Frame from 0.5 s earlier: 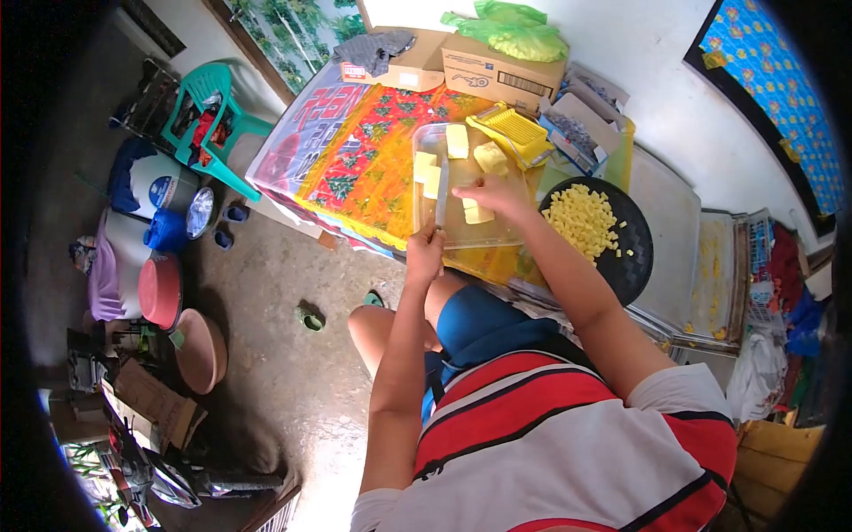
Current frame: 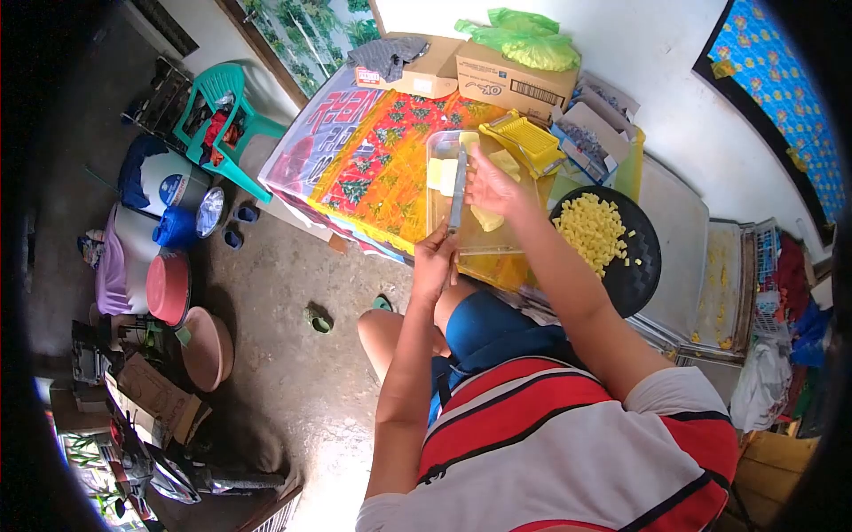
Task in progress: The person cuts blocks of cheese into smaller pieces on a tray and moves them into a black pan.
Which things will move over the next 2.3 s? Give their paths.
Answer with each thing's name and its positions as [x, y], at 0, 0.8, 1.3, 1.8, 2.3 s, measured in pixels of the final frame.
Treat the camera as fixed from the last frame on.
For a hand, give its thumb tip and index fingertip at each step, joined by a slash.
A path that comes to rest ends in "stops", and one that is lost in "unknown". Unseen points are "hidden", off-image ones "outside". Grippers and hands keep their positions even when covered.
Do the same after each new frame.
kitchen knife: [457, 197] [405, 200] [439, 214] [447, 225] [435, 222]
thick yellow cheese block: [487, 215] [487, 215] [487, 215] [482, 210] [489, 190]
left hand: [455, 240]/[452, 220] [422, 237]/[408, 222] [444, 253]/[435, 236] [454, 268]/[442, 248] [444, 266]/[431, 244]
right hand: [475, 144]/[451, 158] [436, 165]/[457, 151] [469, 171]/[477, 155] [483, 233]/[472, 187] [498, 177]/[479, 176]

